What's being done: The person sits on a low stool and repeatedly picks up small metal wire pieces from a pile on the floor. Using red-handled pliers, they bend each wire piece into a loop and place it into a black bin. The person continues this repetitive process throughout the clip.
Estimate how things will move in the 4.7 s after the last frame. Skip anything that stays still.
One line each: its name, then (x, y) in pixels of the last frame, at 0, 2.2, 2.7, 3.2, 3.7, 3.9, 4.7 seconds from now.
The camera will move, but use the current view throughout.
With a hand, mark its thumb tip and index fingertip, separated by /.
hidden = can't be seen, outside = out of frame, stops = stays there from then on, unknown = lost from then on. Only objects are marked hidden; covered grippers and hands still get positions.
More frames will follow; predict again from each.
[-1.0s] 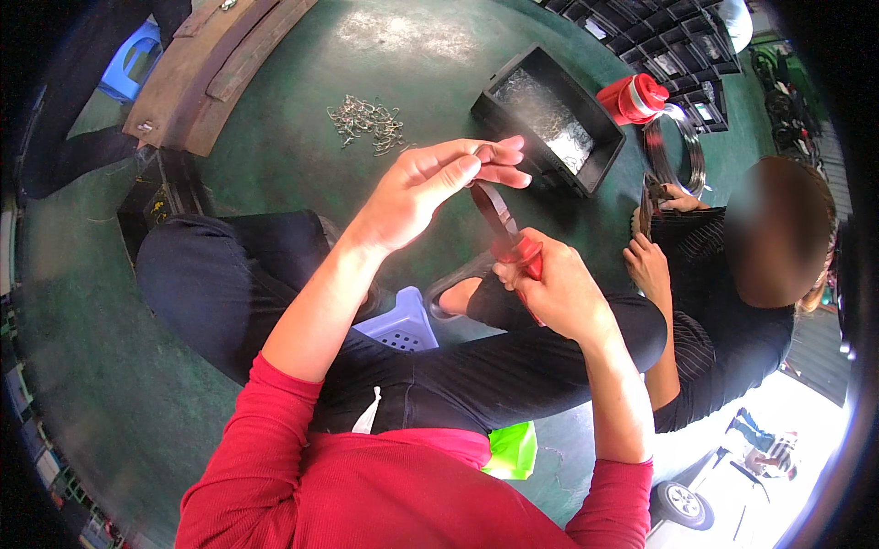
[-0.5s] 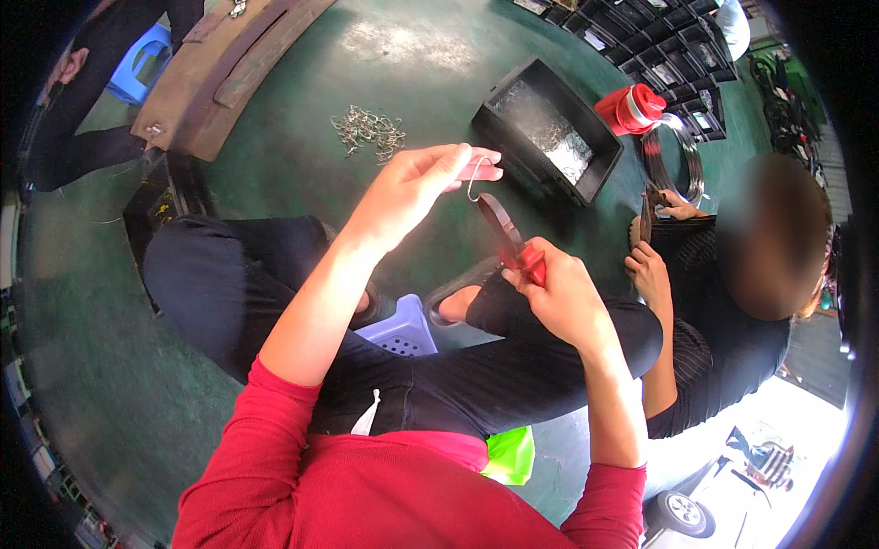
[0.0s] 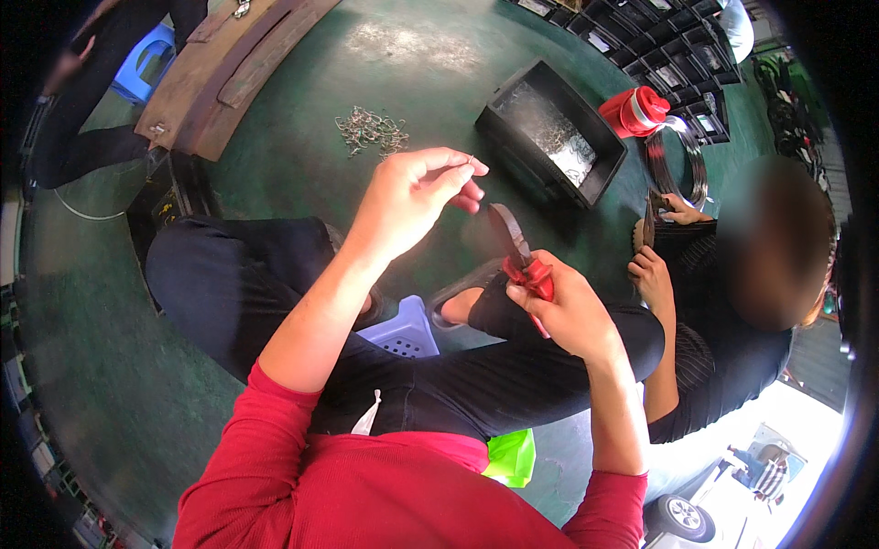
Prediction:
red-handled pliers: (523, 261) (543, 253) (543, 237) (564, 240) (609, 234) (614, 237) (565, 246)
small metal wire hook: hidden (509, 214) (509, 196) (489, 190) hidden hidden hidden
left hand: (473, 171)/(485, 171) (490, 226)/(500, 217) (497, 208)/(507, 202) (487, 176)/(498, 186) (557, 124)/(547, 119) (530, 139)/(519, 125) (388, 130)/(379, 132)
right hand: (511, 290)/(520, 269) (531, 268)/(537, 255) (531, 254)/(539, 239) (551, 259)/(559, 245) (590, 247)/(596, 237) (599, 246)/(605, 237) (566, 256)/(570, 236)

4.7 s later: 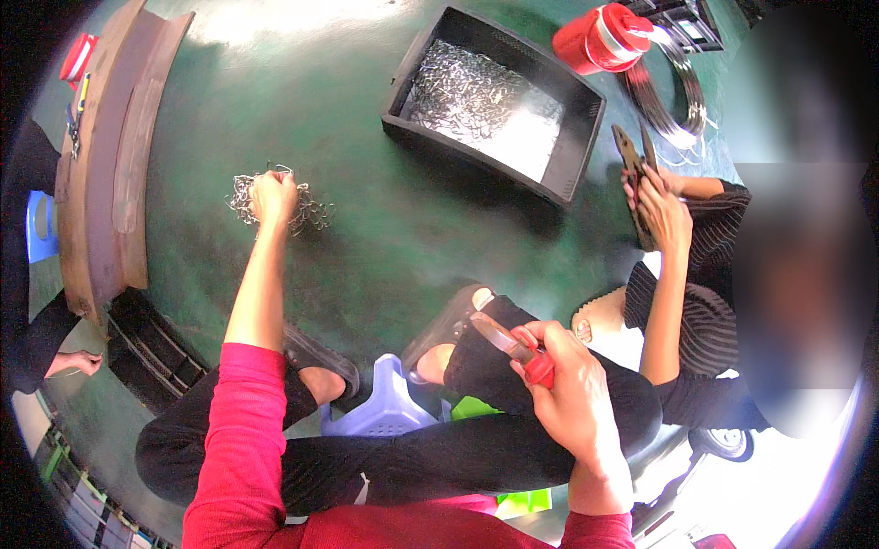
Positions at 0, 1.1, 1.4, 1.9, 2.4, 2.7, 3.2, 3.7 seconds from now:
red-handled pliers: (522, 353) (493, 313) (444, 290) (376, 80) (411, 193) (441, 317) (433, 322) (462, 369)
small metal wire hook: (280, 170) (260, 359) (285, 354) (276, 264) (357, 97) hidden hidden hidden
black plastic bin: (492, 110) (492, 110) (492, 110) (402, 43) (395, 79) stops
left hand: (290, 174)/(282, 178) (266, 360)/(236, 321) (276, 359)/(269, 332) (271, 265)/(270, 255) (354, 104)/(357, 95) (429, 101)/(432, 102) (437, 95)/(440, 94) (435, 129)/(446, 111)
right hand: (526, 365)/(529, 337) (482, 348)/(498, 315) (447, 318)/(457, 289) (380, 106)/(394, 89) (388, 216)/(398, 203) (416, 331)/(428, 318) (412, 342)/(425, 327) (434, 397)/(440, 372)

